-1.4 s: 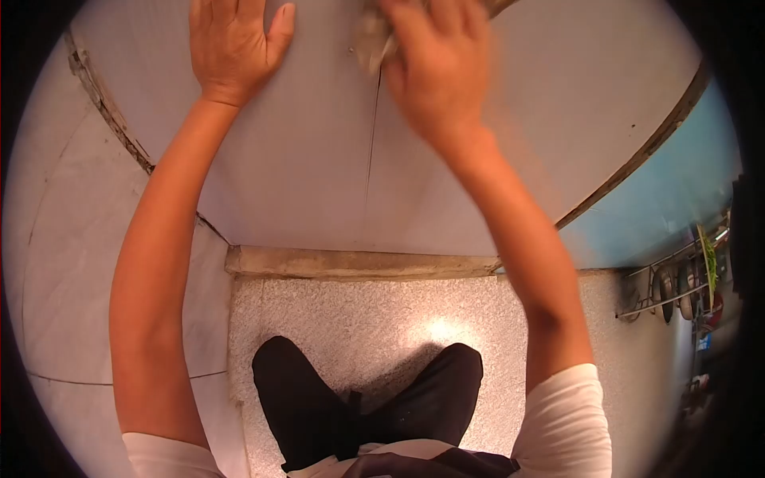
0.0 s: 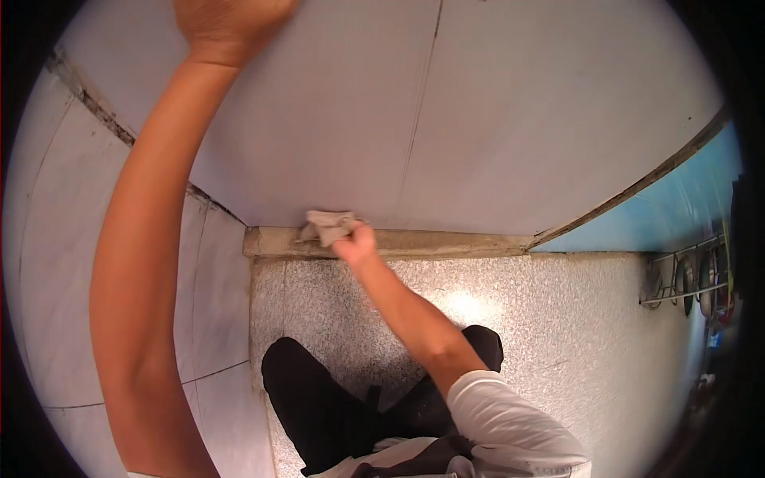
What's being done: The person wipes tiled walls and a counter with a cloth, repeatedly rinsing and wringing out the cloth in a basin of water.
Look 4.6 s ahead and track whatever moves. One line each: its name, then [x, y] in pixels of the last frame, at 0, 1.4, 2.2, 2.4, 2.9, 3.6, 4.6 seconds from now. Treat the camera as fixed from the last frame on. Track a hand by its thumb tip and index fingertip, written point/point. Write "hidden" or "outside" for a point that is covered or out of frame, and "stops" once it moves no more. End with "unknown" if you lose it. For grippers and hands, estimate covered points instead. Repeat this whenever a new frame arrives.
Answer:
gray-brown cloth: [327, 227] outside hidden hidden hidden hidden hidden
right hand: [345, 218]/[336, 209] outside/[200, 437] unknown

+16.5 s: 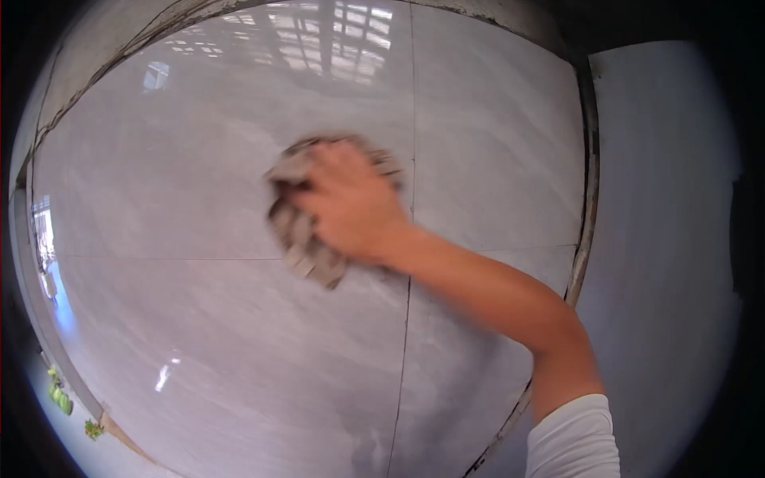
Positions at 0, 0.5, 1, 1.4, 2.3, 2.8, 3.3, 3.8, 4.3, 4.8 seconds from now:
gray-brown cloth: hidden hidden [539, 188] [476, 321] [351, 227] [289, 227] [458, 234] [419, 396] [495, 355] [526, 269]

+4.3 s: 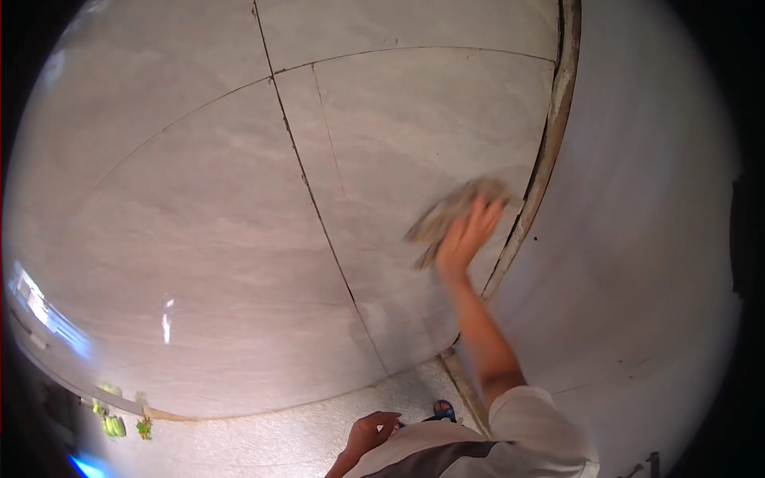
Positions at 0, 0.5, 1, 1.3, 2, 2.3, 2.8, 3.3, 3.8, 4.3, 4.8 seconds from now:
gray-brown cloth: [460, 215] [488, 97] [480, 252] [401, 311] [483, 270] [449, 319] [325, 447] [321, 440] [321, 448] [313, 473] outside
left hand: [396, 422]/[400, 416] [405, 419]/[410, 412] [409, 423]/[413, 417] [399, 430]/[400, 424] [409, 421]/[410, 416] [423, 405]/[422, 398] [379, 469]/[378, 460] [321, 462]/[315, 452] [346, 461]/[341, 466] outside outside
right hand: [454, 221]/[471, 199] [493, 107]/[503, 78] [474, 254]/[492, 244] [400, 307]/[405, 302] [495, 264]/[485, 258] [460, 308]/[451, 314] [318, 431]/[309, 446] [304, 432]/[304, 445] [291, 438]/[299, 450] [289, 477]/outside outside

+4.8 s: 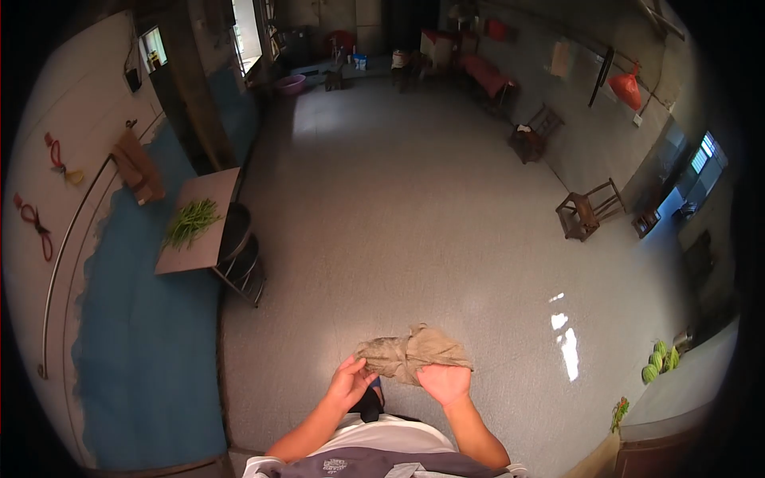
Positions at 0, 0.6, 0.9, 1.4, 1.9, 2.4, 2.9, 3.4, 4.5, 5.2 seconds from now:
gray-brown cloth: [412, 355] [402, 250] [375, 214] [353, 180] [330, 154] [308, 131] [319, 115] [308, 100] [291, 82] [288, 87]
left hand: [365, 360]/[369, 351] [381, 228]/[389, 232] [332, 210]/[340, 210] [313, 144]/[318, 146] [295, 128]/[297, 132] [285, 100]/[286, 104] [297, 87]/[299, 89] [285, 87]/[287, 88] [281, 68]/[281, 67] [287, 96]/[282, 99]
right hand: [454, 344]/[434, 333] [428, 207]/[411, 200] [408, 166]/[392, 163] [384, 151]/[373, 148] [358, 122]/[350, 123] [334, 108]/[329, 107] [341, 95]/[338, 94] [325, 73]/[320, 74] [303, 63]/[301, 65] [323, 88]/[323, 90]

